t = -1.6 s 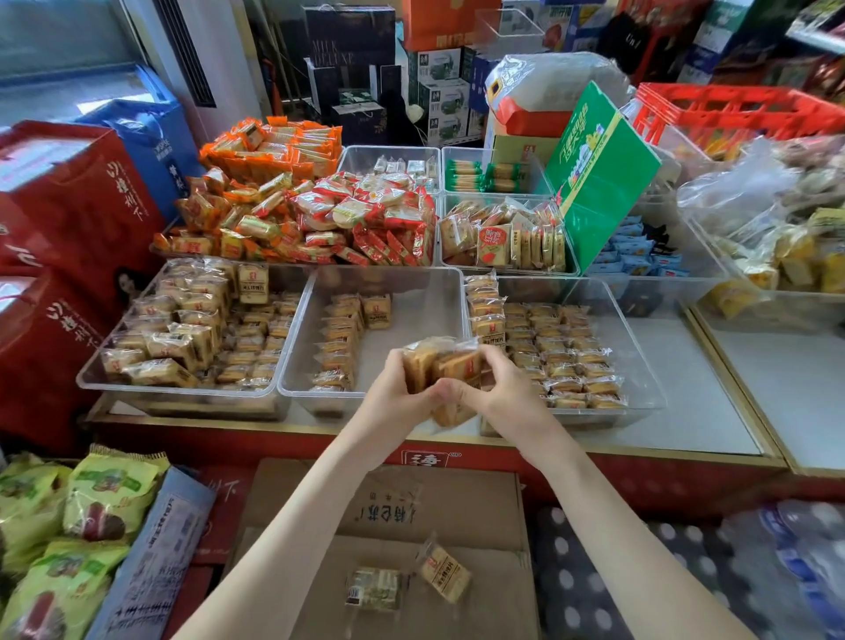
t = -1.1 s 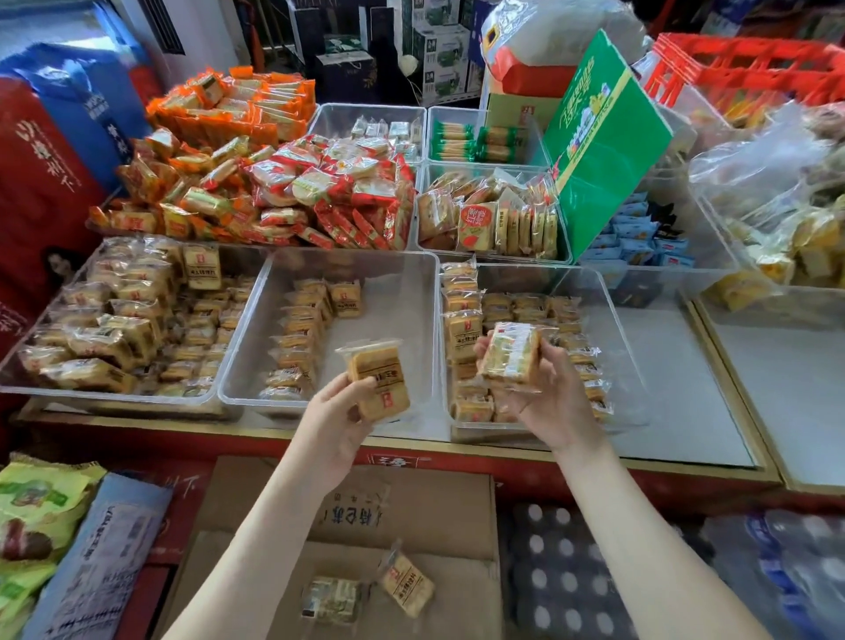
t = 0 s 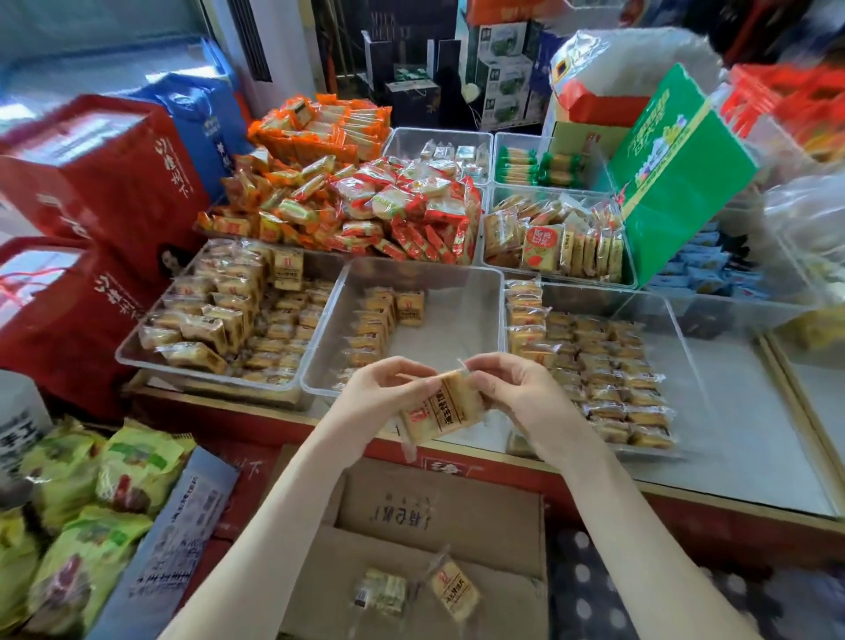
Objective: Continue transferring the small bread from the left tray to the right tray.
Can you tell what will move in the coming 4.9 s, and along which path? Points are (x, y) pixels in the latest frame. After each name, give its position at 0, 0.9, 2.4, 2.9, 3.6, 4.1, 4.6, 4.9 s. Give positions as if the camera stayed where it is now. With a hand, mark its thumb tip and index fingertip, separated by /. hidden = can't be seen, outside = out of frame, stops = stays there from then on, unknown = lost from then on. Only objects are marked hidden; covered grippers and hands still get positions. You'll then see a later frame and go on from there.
small wrapped bread packet: (442, 405) (388, 380) (541, 372) (539, 377) (539, 377) (539, 377) (539, 377) hidden
small wrapped bread packet: (409, 307) (409, 307) (409, 307) (409, 307) (358, 309) (272, 318) (264, 330) (331, 327)
small wrapped bread packet: (351, 388) (351, 388) (351, 388) (351, 388) (351, 388) (343, 389) (364, 374) (386, 321)
left hand: (437, 380)/(435, 379) (328, 390)/(336, 394) (455, 388)/(456, 374) (344, 352)/(334, 329) (344, 350)/(326, 304) (279, 331)/(258, 310) (278, 344)/(257, 332) (335, 339)/(329, 327)
right hand: (472, 379)/(460, 372) (445, 382)/(432, 388) (532, 373)/(558, 352) (426, 332)/(424, 286) (370, 311)/(363, 295) (376, 396)/(329, 373) (390, 377)/(353, 360) (406, 347)/(397, 288)

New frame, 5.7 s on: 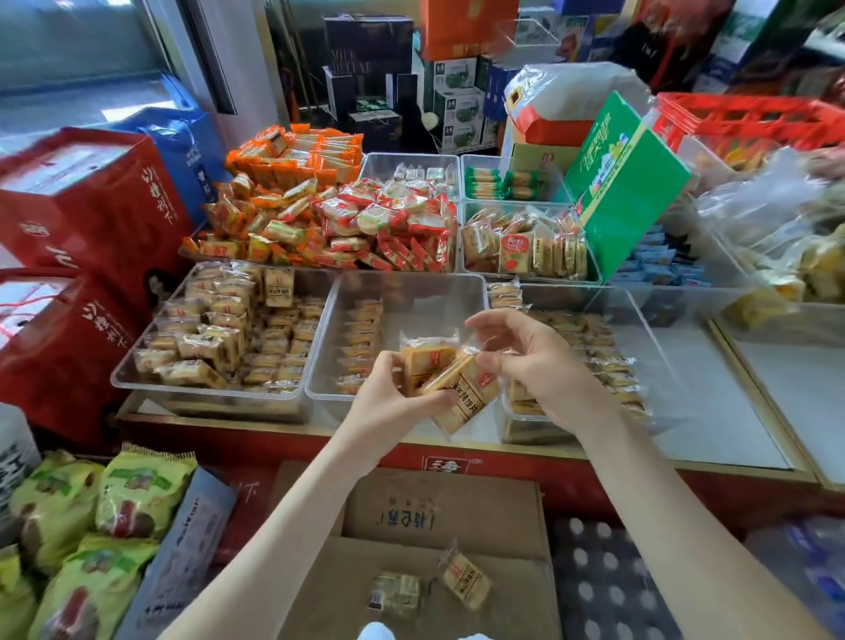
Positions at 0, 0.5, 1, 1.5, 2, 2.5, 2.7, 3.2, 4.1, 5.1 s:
small wrapped bread packet: (426, 362) (439, 382) (426, 375) (465, 357) (467, 357) (545, 346) (544, 328) (510, 326) (523, 330) (438, 357)
small wrapped bread packet: (463, 391) (479, 407) (472, 394) (506, 386) (570, 373) (608, 331) (596, 334) (600, 297) (545, 292) (545, 292)
left hand: (453, 395)/(424, 366) (467, 411)/(439, 387) (470, 394)/(429, 377) (460, 363)/(459, 359) (475, 358)/(464, 340) (569, 326)/(549, 334) (590, 337)/(546, 328) (544, 339)/(509, 328) (517, 335)/(510, 317) (389, 354)/(379, 347)
right hand: (476, 360)/(464, 327) (493, 362)/(488, 339) (488, 356)/(506, 351) (508, 373)/(497, 353) (566, 363)/(535, 332) (609, 333)/(577, 315) (595, 337)/(567, 321) (607, 304)/(590, 290) (536, 303)/(523, 298) (491, 335)/(476, 340)

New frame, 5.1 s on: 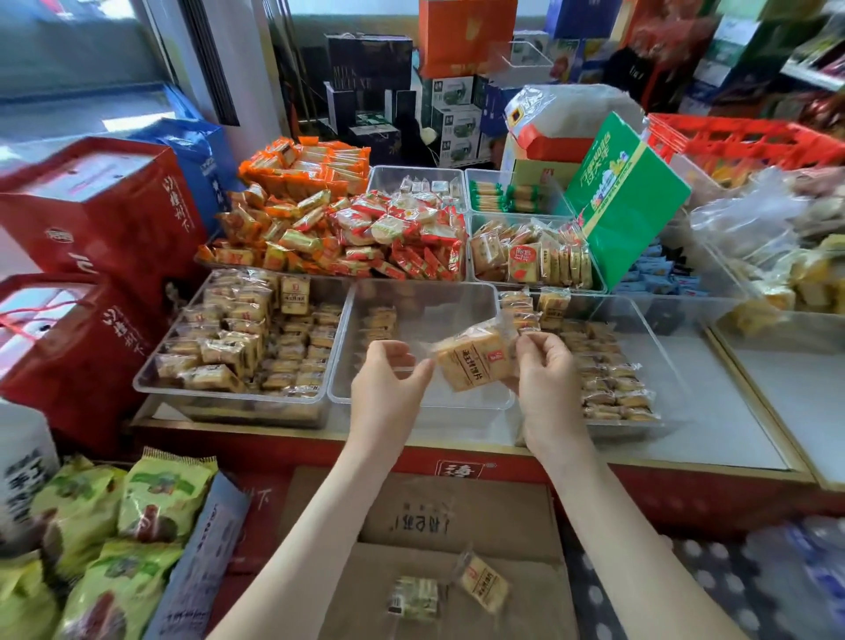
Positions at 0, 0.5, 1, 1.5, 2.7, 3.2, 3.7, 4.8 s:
small wrapped bread packet: (473, 358) (474, 348) (539, 345) (568, 317) (559, 315) stops
small wrapped bread packet: (372, 391) (372, 391) (372, 391) (372, 391) (373, 397) (420, 350) (508, 351) (497, 399)
small wrapped bread packet: (374, 373) (374, 373) (374, 373) (374, 373) hidden (414, 338) (460, 341) (446, 387)
left hand: (424, 355)/(413, 349) (453, 352)/(462, 346) (519, 346)/(527, 345) (565, 361)/(541, 319) (356, 389)/(341, 380) (417, 325)/(428, 317) (485, 336)/(484, 334) (490, 424)/(449, 366)
right hand: (521, 338)/(507, 342) (519, 341)/(511, 321) (569, 345)/(569, 323) (564, 322)/(567, 315) (378, 400)/(365, 369) (430, 366)/(403, 306) (481, 346)/(501, 314) (489, 387)/(487, 361)

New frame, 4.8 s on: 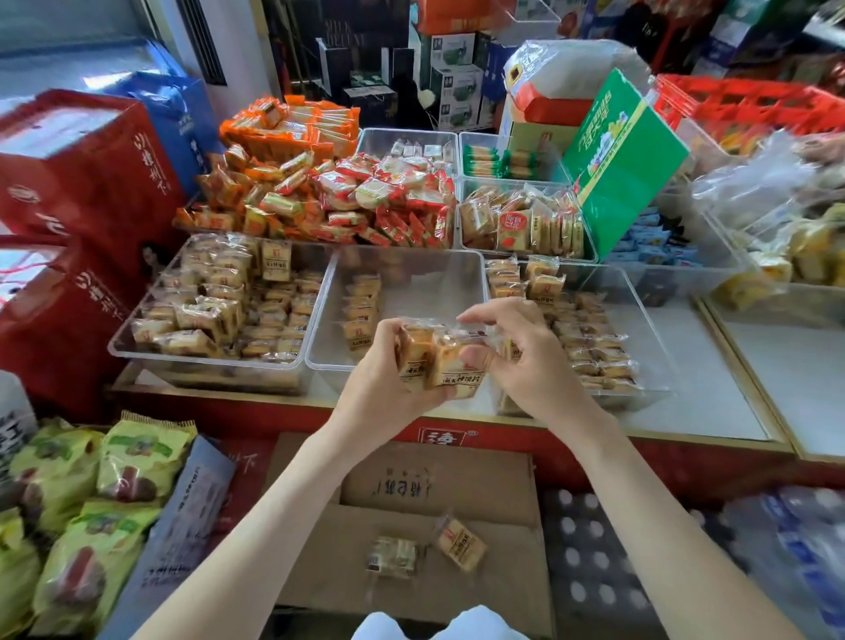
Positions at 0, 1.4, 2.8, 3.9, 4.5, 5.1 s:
small wrapped bread packet: (462, 363) (434, 358) (546, 295) stops
small wrapped bread packet: (417, 352) (436, 305) (472, 325) (426, 326) (451, 294) (555, 321)
left hand: (457, 389)/(417, 330) (450, 322)/(449, 319) (475, 318)/(471, 318) (385, 327)/(388, 334) (456, 315)/(451, 307) (546, 325)/(534, 322)
right hand: (454, 350)/(455, 325) (464, 349)/(475, 318) (529, 304)/(562, 289) (473, 313)/(478, 310) (461, 329)/(447, 310) (575, 320)/(571, 307)

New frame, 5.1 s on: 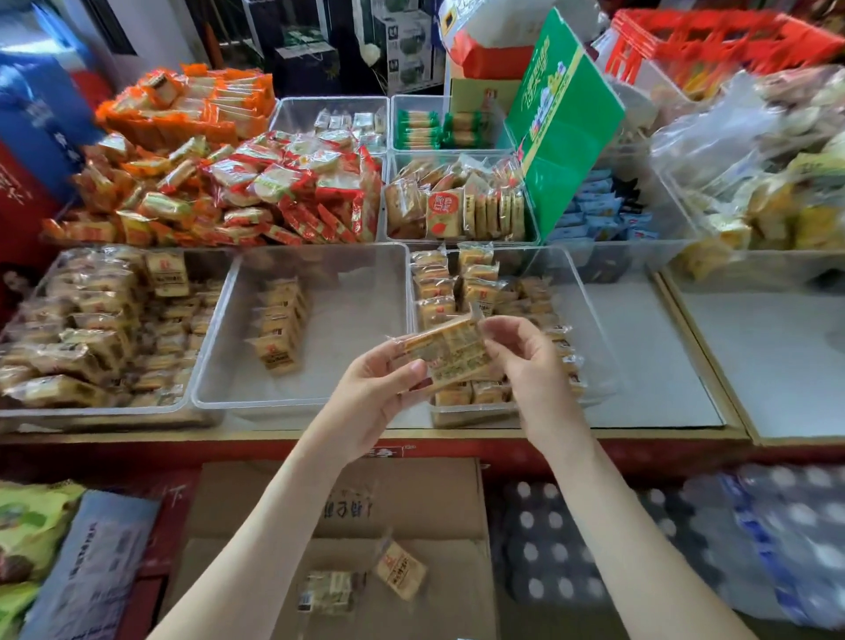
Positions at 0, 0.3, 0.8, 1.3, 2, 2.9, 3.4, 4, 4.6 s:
small wrapped bread packet: (445, 354) (467, 345) (498, 307) (470, 288) (489, 300) stops
small wrapped bread packet: (275, 350) (275, 350) (275, 350) (275, 350) (270, 363) (338, 368) (346, 371) (373, 363) (345, 396)
small wrapped bread packet: (279, 327) (279, 327) (279, 327) (279, 327) (270, 346) (288, 351) (252, 378) (263, 404) (294, 390)
left hand: (434, 360)/(436, 345) (469, 329)/(479, 333) (386, 344)/(396, 336) (269, 369)/(247, 365) (245, 374)/(231, 357) (329, 384)/(325, 351) (280, 386)/(263, 343) (261, 396)/(246, 366) (338, 394)/(331, 368)
right hand: (482, 340)/(474, 326) (459, 379)/(468, 316) (506, 308)/(499, 284) (438, 290)/(457, 247) (289, 360)/(269, 331) (341, 350)/(330, 342) (358, 375)/(356, 342) (375, 378)/(392, 342) (339, 375)/(365, 328)

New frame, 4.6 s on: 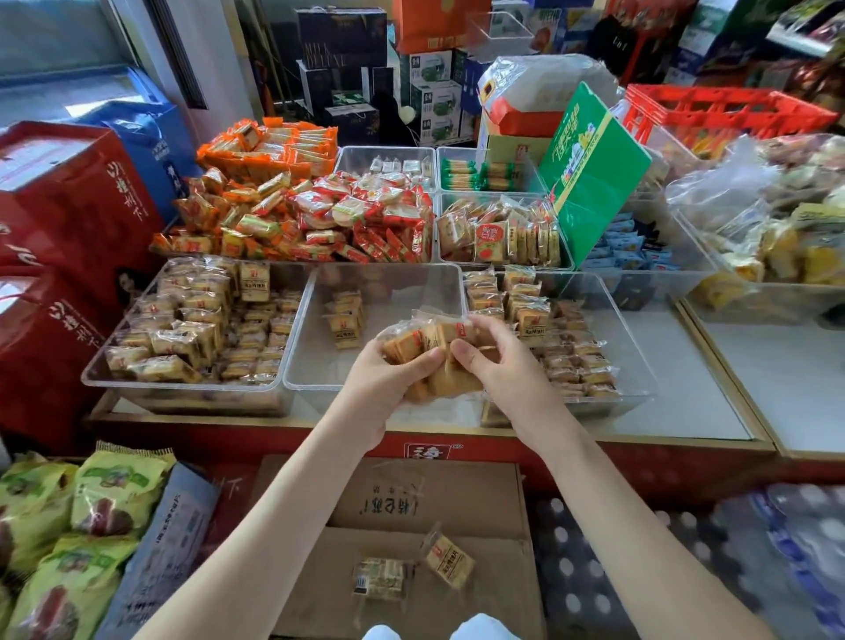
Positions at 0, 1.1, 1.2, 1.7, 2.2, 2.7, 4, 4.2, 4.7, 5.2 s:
small wrapped bread packet: (453, 354) (548, 331) (530, 331) stops
small wrapped bread packet: (407, 352) (443, 360) (446, 360) (457, 362) (420, 350) (455, 357) (544, 349) (544, 349) (544, 349) hidden
pair of wrapped bread packets: (345, 319) (345, 319) (345, 319) (345, 319) (345, 319) (345, 319) (345, 319) (345, 319) (351, 335) (379, 337)
left hand: (450, 350)/(432, 339) (455, 349)/(456, 349) (465, 355)/(456, 351) (456, 362)/(458, 342) (387, 345)/(386, 339) (389, 361)/(401, 364) (323, 359)/(299, 343) (313, 349)/(301, 324) (309, 351)/(293, 320) (365, 354)/(381, 330)
right hand: (450, 336)/(462, 307) (528, 341)/(557, 329) (521, 345)/(545, 331) (482, 349)/(474, 337) (450, 346)/(458, 345) (500, 339)/(505, 347) (428, 337)/(427, 280) (371, 326)/(354, 287) (371, 359)/(353, 333) (385, 356)/(363, 305)

